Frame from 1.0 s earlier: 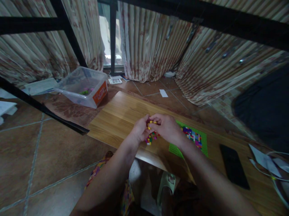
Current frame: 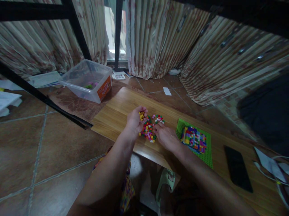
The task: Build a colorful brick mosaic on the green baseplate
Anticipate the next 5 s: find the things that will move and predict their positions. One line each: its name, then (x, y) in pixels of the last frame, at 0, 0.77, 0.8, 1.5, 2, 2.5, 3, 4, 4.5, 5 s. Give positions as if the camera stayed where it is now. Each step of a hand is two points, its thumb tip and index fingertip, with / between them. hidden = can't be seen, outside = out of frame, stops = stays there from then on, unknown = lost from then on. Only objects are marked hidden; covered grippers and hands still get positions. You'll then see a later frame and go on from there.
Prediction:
handful of yellow bricks: (142, 115) (147, 119) (147, 119) (146, 118) (145, 118) (145, 117) (144, 119) (131, 111) stops
left hand: (143, 108)/(145, 109) (150, 112)/(151, 113) (150, 113)/(151, 113) (148, 112)/(150, 112) (147, 111)/(149, 111) (146, 110)/(149, 111) (145, 111)/(147, 112) (132, 104)/(132, 104) stops
right hand: (154, 130)/(154, 131) (157, 133)/(153, 134) (157, 133)/(153, 133) (153, 143)/(152, 141) (156, 137)/(151, 136) (158, 135)/(154, 135) (156, 131)/(155, 133) (144, 131)/(142, 132) (145, 120)/(142, 120) (145, 122)/(143, 122)

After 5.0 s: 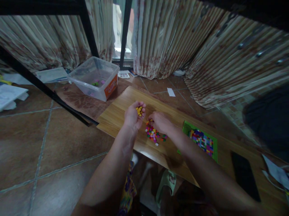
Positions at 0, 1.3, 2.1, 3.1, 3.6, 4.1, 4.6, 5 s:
handful of yellow bricks: (140, 111) (140, 112) (140, 111) (150, 117) (143, 114) (143, 112) (167, 123) (186, 133)
small yellow brick: hidden hidden hidden hidden hidden (159, 127) (233, 134) (224, 138)
left hand: (140, 103)/(142, 103) (138, 105)/(141, 104) (139, 104)/(142, 104) (150, 112)/(154, 110) (144, 107)/(146, 107) (144, 107)/(146, 105) (170, 117)/(173, 117) (190, 128)/(193, 129)
right hand: (151, 122)/(148, 122) (154, 134)/(151, 134) (165, 129)/(162, 130) (161, 117)/(158, 114) (157, 127)/(155, 130) (161, 129)/(158, 130) (234, 134)/(232, 132) (225, 139)/(221, 137)

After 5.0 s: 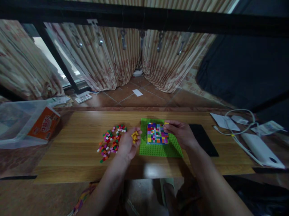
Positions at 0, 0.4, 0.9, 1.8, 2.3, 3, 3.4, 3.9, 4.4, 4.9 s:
handful of yellow bricks: (135, 137) (140, 135) (140, 137) (141, 137) (142, 137) (142, 133) (144, 134) (139, 136) stops
small yellow brick: (166, 124) (158, 123) (155, 125) (152, 127) hidden hidden hidden hidden hidden hidden
small yellow brick: hidden hidden hidden hidden hidden hidden (148, 130) (160, 128) (158, 127) (154, 128)
left hand: (137, 130)/(139, 130) (141, 129)/(144, 129) (140, 130)/(144, 130) (142, 131)/(145, 130) (143, 131)/(146, 130) (139, 124)/(146, 123) (141, 126)/(148, 124) (141, 130)/(142, 129) stops
right hand: (165, 125)/(166, 123) (159, 123)/(157, 124) (158, 125)/(155, 127) (153, 126)/(153, 124) (152, 126)/(152, 124) (159, 124)/(157, 124) (151, 131)/(147, 131) (160, 127)/(160, 128) (158, 128)/(157, 127) (157, 127)/(155, 129)

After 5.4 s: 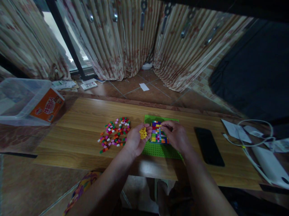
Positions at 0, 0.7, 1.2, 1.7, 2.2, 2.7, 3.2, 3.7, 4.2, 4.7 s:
handful of yellow bricks: (143, 133) (144, 134) (144, 134) (147, 134) (149, 137) (146, 137) (146, 137) stops
small yellow brick: hidden hidden hidden hidden hidden (165, 126) (156, 128) stops
left hand: (144, 125)/(148, 125) (145, 126)/(149, 126) (146, 127)/(149, 127) (144, 124)/(153, 125) (147, 125)/(153, 127) (148, 128)/(152, 129) (149, 128)/(152, 130) (152, 129)/(154, 130) stops
right hand: (162, 127)/(160, 127) (160, 126)/(161, 123) (160, 125)/(160, 123) (166, 121)/(164, 123) (154, 132)/(148, 131) (167, 127)/(164, 126) (158, 129)/(156, 128) stops

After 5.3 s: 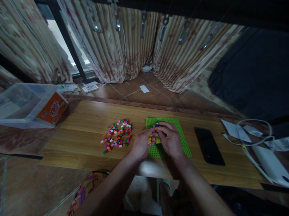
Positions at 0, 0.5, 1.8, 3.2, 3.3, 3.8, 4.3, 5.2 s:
handful of yellow bricks: (149, 140) (148, 136) (149, 139) (150, 141) (151, 140) (146, 135) (147, 136) (147, 138)
small yellow brick: hidden hidden hidden hidden hidden hidden (149, 134) (159, 129)
left hand: (154, 131)/(157, 131) (146, 127)/(152, 127) (153, 131)/(155, 130) (154, 131)/(156, 131) (154, 131)/(157, 131) (144, 125)/(151, 125) (145, 125)/(153, 126) (151, 131)/(154, 130)
right hand: (158, 129)/(155, 130) (154, 135)/(150, 131) (159, 128)/(156, 130) (157, 126)/(159, 123) (157, 125)/(159, 124) (160, 131)/(156, 130) (151, 137)/(147, 135) (161, 129)/(159, 130)

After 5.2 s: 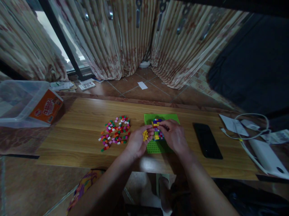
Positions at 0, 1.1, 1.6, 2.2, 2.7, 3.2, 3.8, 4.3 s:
small yellow brick: hidden hidden hidden (148, 132) (166, 124) (159, 124) (160, 126) hidden
left hand: (149, 127)/(152, 126) (149, 127)/(151, 127) (145, 123)/(151, 125) (142, 121)/(152, 124) (143, 124)/(148, 126) (145, 125)/(149, 126) (147, 126)/(150, 127) (144, 123)/(153, 125)
right hand: (159, 125)/(158, 126) (158, 122)/(161, 121) (164, 120)/(162, 118) (150, 135)/(146, 133) (167, 125)/(165, 125) (161, 125)/(159, 125) (160, 124)/(159, 126) (165, 123)/(162, 123)

